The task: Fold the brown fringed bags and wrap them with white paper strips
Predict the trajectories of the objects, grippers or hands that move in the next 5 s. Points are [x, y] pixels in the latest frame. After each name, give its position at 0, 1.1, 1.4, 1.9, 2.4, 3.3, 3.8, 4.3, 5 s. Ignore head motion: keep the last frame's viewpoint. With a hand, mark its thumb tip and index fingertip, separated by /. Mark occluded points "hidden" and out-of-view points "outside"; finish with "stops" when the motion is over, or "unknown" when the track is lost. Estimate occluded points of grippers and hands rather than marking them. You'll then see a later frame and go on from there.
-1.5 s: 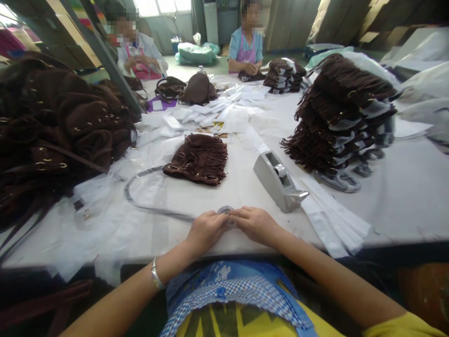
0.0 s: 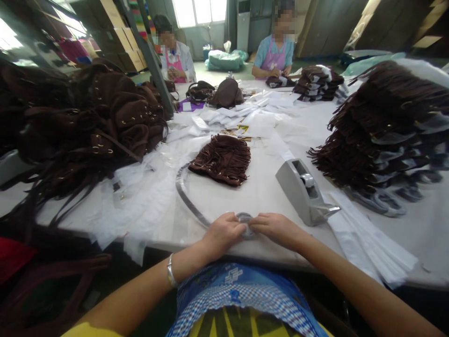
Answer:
brown fringed bag with strap: [224, 160] [223, 160] [223, 161] [223, 161] [223, 164] [223, 167] [222, 171] [222, 173] [220, 177]
left hand: [245, 237]/[242, 234] [246, 237]/[243, 227] [233, 232]/[234, 228] [229, 228]/[237, 221] [226, 231]/[233, 217] [224, 227]/[230, 218] [226, 234]/[226, 231] [221, 231]/[221, 220] [200, 232]/[211, 228]
right hand: [256, 231]/[248, 231] [251, 226]/[242, 221] [248, 226]/[240, 225] [244, 227]/[238, 226] [242, 227]/[236, 228] [235, 226]/[230, 225] [230, 231]/[230, 231] [227, 230]/[221, 225] [214, 246]/[210, 239]

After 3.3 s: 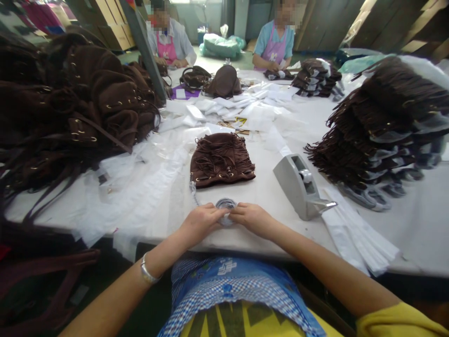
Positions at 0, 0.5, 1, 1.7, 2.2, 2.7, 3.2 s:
brown fringed bag with strap: [221, 160] [220, 164] [220, 167] [219, 171] [215, 170] stops
left hand: [222, 222]/[228, 213] [224, 229]/[223, 226] [219, 226]/[218, 215] [199, 228]/[210, 224] [190, 227]/[195, 222] [183, 229]/[185, 226] [190, 222]/[193, 221]
right hand: [233, 221]/[228, 220] [228, 226]/[227, 225] [224, 225]/[219, 220] [213, 242]/[208, 234] [198, 238]/[198, 235] [194, 241]/[191, 236] [229, 173]/[223, 169]

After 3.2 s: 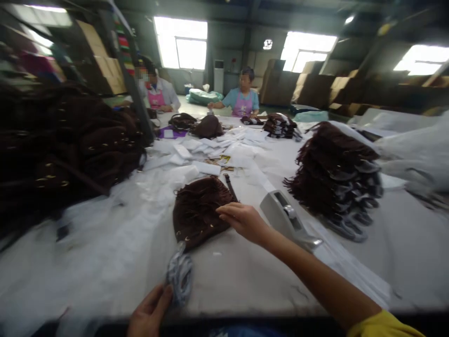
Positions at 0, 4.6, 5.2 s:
small brown and white paper band: hidden [169, 176] [209, 248]
right hand: [221, 217]/[214, 213] [175, 180]/[177, 181] [216, 249]/[215, 253]

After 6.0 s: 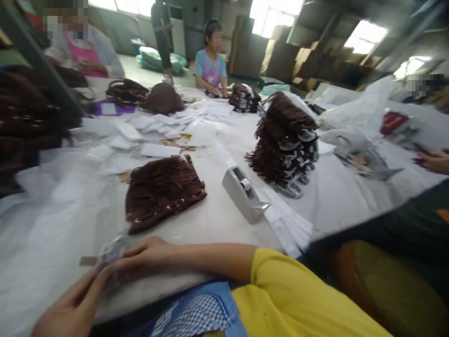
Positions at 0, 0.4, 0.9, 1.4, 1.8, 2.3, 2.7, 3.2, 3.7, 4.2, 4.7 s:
small brown and white paper band: [102, 261] [108, 262] [116, 264] [104, 274] [109, 279] [109, 276] [113, 277] [114, 275] [124, 264] [121, 262] [118, 268]
right hand: [117, 270]/[119, 268] [120, 266]/[125, 262] [134, 238]/[125, 261] [122, 268]/[115, 264] [115, 273]/[126, 268] [118, 271]/[121, 269] [118, 273]/[125, 267] [116, 274]/[129, 268] [122, 263]/[134, 261] [121, 263]/[129, 261] [118, 268]/[130, 268]

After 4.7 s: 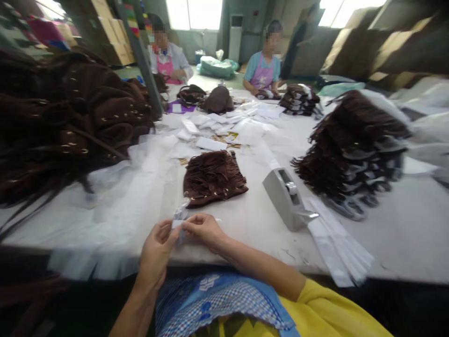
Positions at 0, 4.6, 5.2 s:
brown fringed bag with strap: [213, 178] [206, 186] [206, 180]
small brown and white paper band: [177, 225] [176, 234] [174, 231]

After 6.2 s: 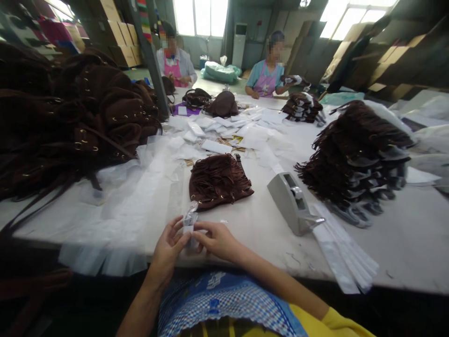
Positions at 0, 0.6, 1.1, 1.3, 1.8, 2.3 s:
brown fringed bag with strap: [218, 181] [226, 171] [226, 166] [224, 167] [215, 172] [218, 179]
small brown and white paper band: [188, 229] [181, 181] [173, 182] [170, 183] [162, 185] [162, 185]
left hand: [188, 232]/[183, 219] [187, 184]/[185, 173] [180, 152]/[154, 133] [195, 172]/[182, 157] [234, 204]/[236, 207] [207, 268]/[197, 246]
right hand: [195, 232]/[191, 230] [250, 193]/[244, 190] [253, 158]/[253, 159] [245, 155]/[245, 155] [227, 176]/[228, 175] [217, 240]/[211, 229]

